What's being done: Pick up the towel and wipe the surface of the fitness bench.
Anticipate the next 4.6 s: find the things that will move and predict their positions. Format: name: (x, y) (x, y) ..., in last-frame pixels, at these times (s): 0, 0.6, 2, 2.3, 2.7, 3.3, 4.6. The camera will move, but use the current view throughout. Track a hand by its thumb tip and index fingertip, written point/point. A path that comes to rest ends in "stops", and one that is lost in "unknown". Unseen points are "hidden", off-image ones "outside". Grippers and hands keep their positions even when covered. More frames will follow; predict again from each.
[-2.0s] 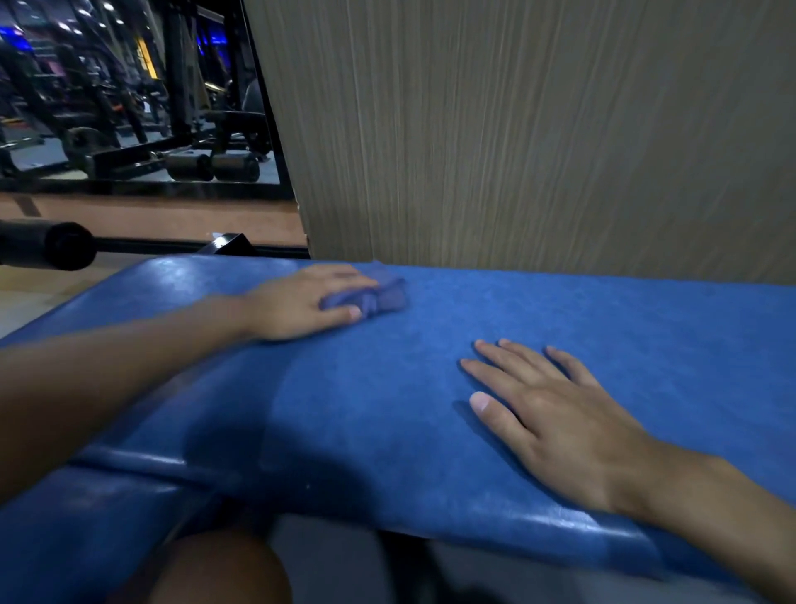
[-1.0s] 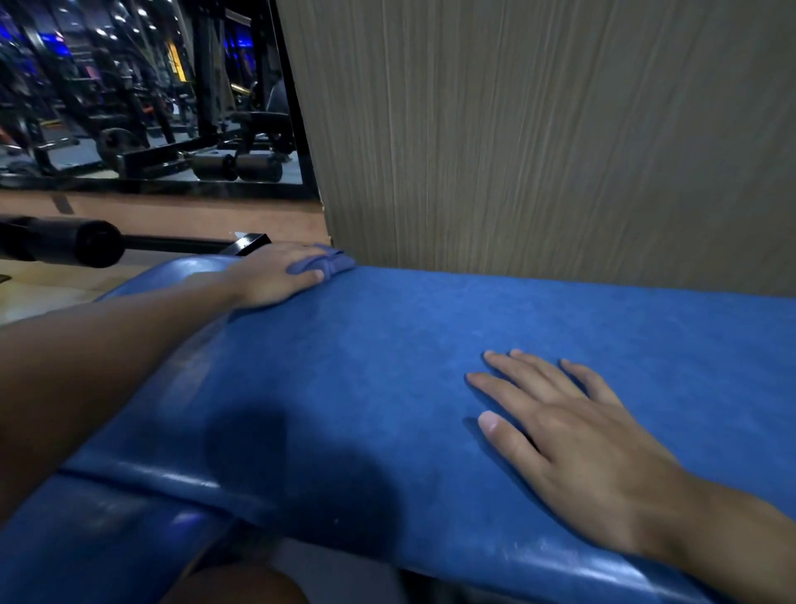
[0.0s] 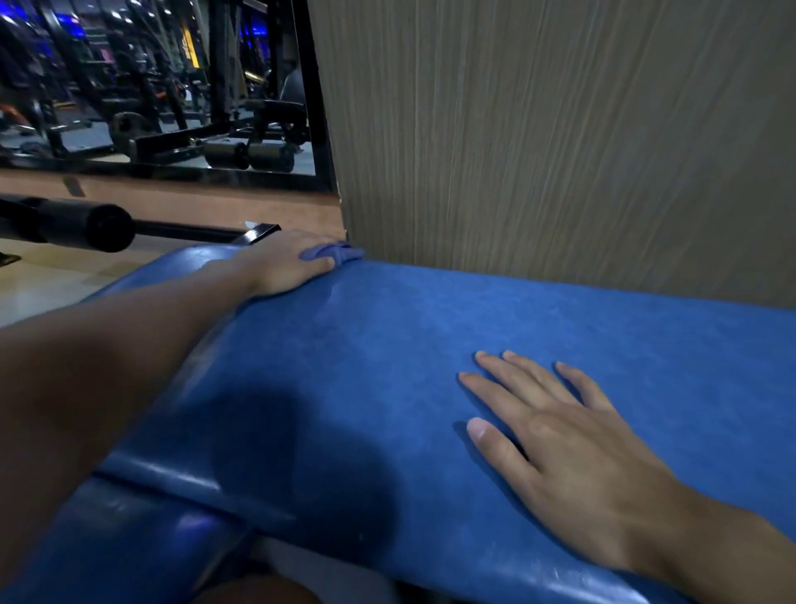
purple towel: (333, 253) (348, 408) (289, 254) (297, 342) (281, 342) (243, 291) (176, 381)
left hand: (335, 259)/(347, 246) (321, 439)/(367, 382) (285, 262)/(291, 258) (277, 368)/(309, 327) (261, 367)/(296, 324) (229, 308)/(251, 279) (147, 414)/(190, 356)
right hand: (491, 421)/(458, 357) (395, 379)/(406, 335) (347, 415)/(362, 346) (349, 421)/(361, 355) (283, 395)/(320, 327) (284, 401)/(308, 339) (229, 410)/(262, 362)

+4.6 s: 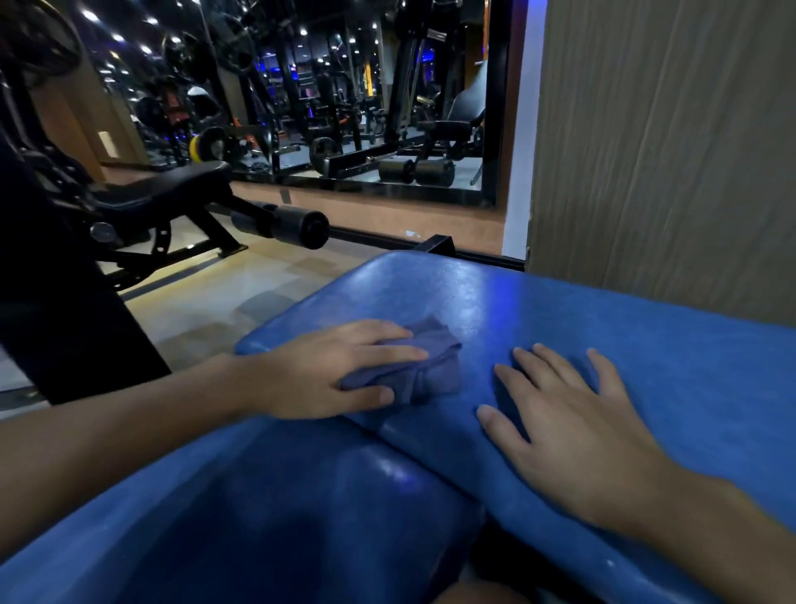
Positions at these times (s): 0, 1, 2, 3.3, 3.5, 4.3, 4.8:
purple towel: (414, 365) (321, 306) (300, 353) (492, 501) (528, 511) (682, 576) outside
left hand: (395, 387)/(423, 346) (329, 318)/(304, 297) (299, 351)/(296, 312) (453, 500)/(460, 425) (489, 545)/(475, 428) (577, 574)/(556, 457) outside/(632, 474)
right hand: (484, 401)/(484, 364) (454, 421)/(456, 366) (456, 416)/(454, 365) (497, 592)/(512, 477) (533, 586)/(560, 489) outside/(661, 559) outside

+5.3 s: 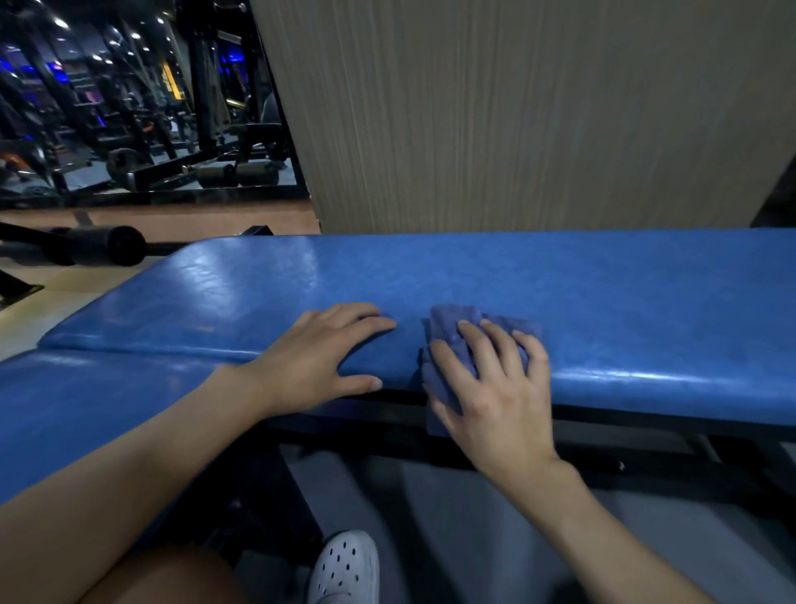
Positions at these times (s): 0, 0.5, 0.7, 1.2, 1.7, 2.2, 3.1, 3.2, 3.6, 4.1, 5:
purple towel: (463, 354) (528, 359) (604, 363) (708, 376) outside outside outside outside outside outside outside
left hand: (381, 379)/(390, 321) (428, 380)/(438, 325) (470, 385)/(484, 330) (579, 392)/(601, 329) (690, 401)/(715, 328) outside outside outside outside outside (753, 251)/(688, 215)
right hand: (445, 372)/(451, 343) (503, 388)/(512, 344) (570, 369)/(599, 344) (674, 377)/(695, 348) (795, 388)/outside outside outside outside outside outside (768, 224)/(778, 227)

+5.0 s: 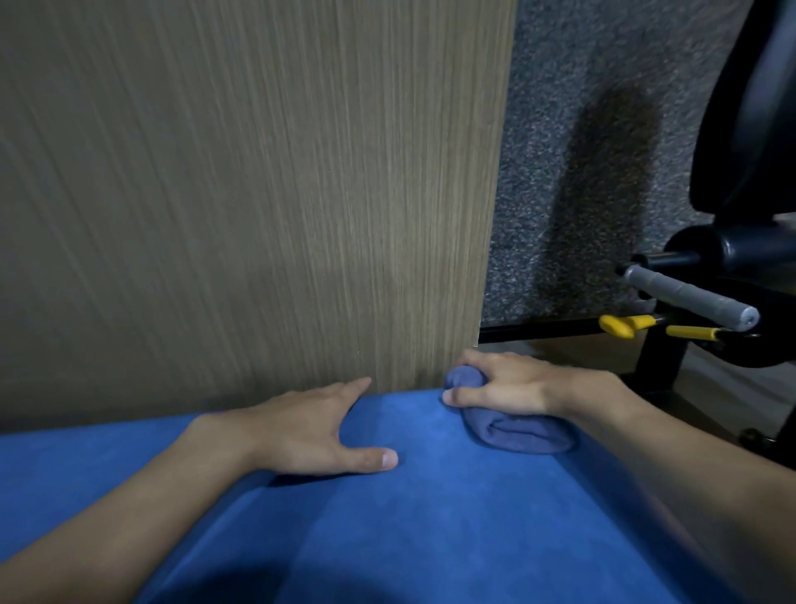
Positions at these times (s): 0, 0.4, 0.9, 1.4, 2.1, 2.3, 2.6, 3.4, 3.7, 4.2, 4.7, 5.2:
purple towel: (504, 418) (461, 412) (406, 436) (412, 431) (332, 439) (257, 454) (260, 450) (152, 459) (14, 476) outside outside outside
left hand: (397, 462)/(371, 373) (444, 367)/(442, 340) (459, 415)/(448, 378) (457, 409)/(453, 374) (372, 420)/(387, 381) (302, 434)/(329, 396) (319, 423)/(337, 396) (194, 432)/(229, 406) (61, 443)/(114, 415) (35, 442)/(75, 429) outside/(27, 424) outside
right hand: (439, 396)/(465, 386) (469, 410)/(484, 342) (503, 460)/(521, 382) (463, 460)/(478, 398) (370, 467)/(396, 408) (369, 468)/(396, 408) (373, 469)/(395, 411) (172, 486)/(236, 423) (80, 483)/(157, 424) (67, 480)/(134, 419) outside/(16, 439) outside

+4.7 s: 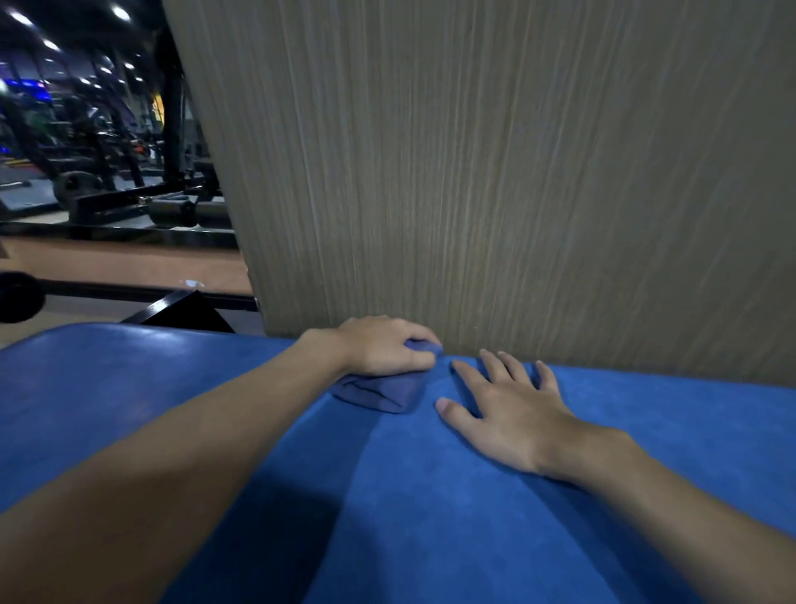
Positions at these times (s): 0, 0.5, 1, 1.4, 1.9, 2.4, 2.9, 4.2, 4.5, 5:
purple towel: (388, 382) (266, 366) (227, 359) (139, 342) (74, 342) (7, 373) outside outside outside outside
left hand: (434, 358)/(445, 347) (311, 337)/(322, 339) (267, 325)/(272, 330) (167, 309)/(167, 322) (109, 312)/(96, 322) (40, 340)/(21, 342) outside outside outside unknown
right hand: (440, 401)/(453, 359) (323, 402)/(351, 356) (242, 395)/(282, 351) (148, 389)/(200, 352) (49, 408)/(112, 357) outside/(2, 413) outside outside outside outside

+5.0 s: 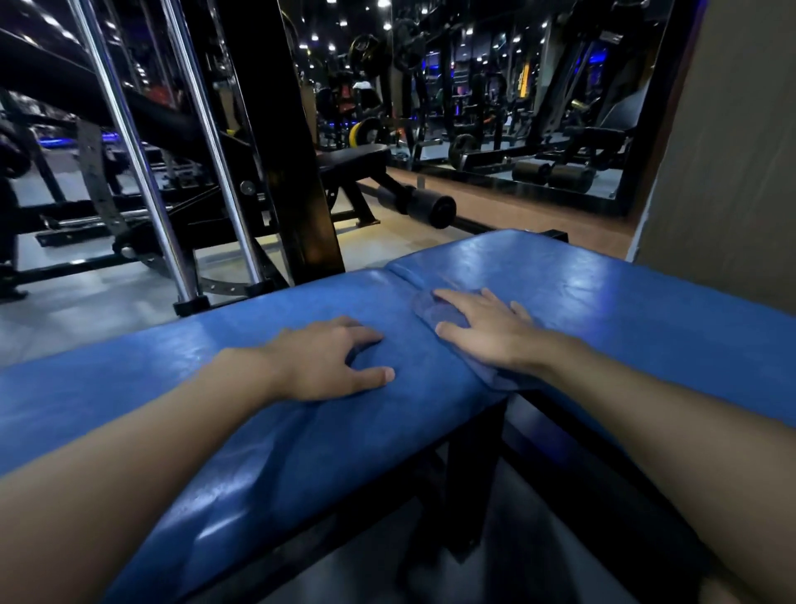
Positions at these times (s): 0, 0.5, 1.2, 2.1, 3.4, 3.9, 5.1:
purple towel: (458, 339) (438, 340) (439, 334) (353, 388) (326, 380) (393, 295) (286, 408)
left hand: (397, 372)/(383, 336) (352, 394)/(343, 342) (317, 410)/(319, 349) (271, 410)/(292, 356) (241, 389)/(264, 351) (232, 394)/(255, 352) (223, 388)/(238, 353)
right hand: (437, 325)/(432, 301) (421, 337)/(411, 323) (415, 319)/(411, 321) (353, 414)/(331, 379) (323, 408)/(305, 374) (372, 297)/(370, 296) (303, 431)/(271, 391)

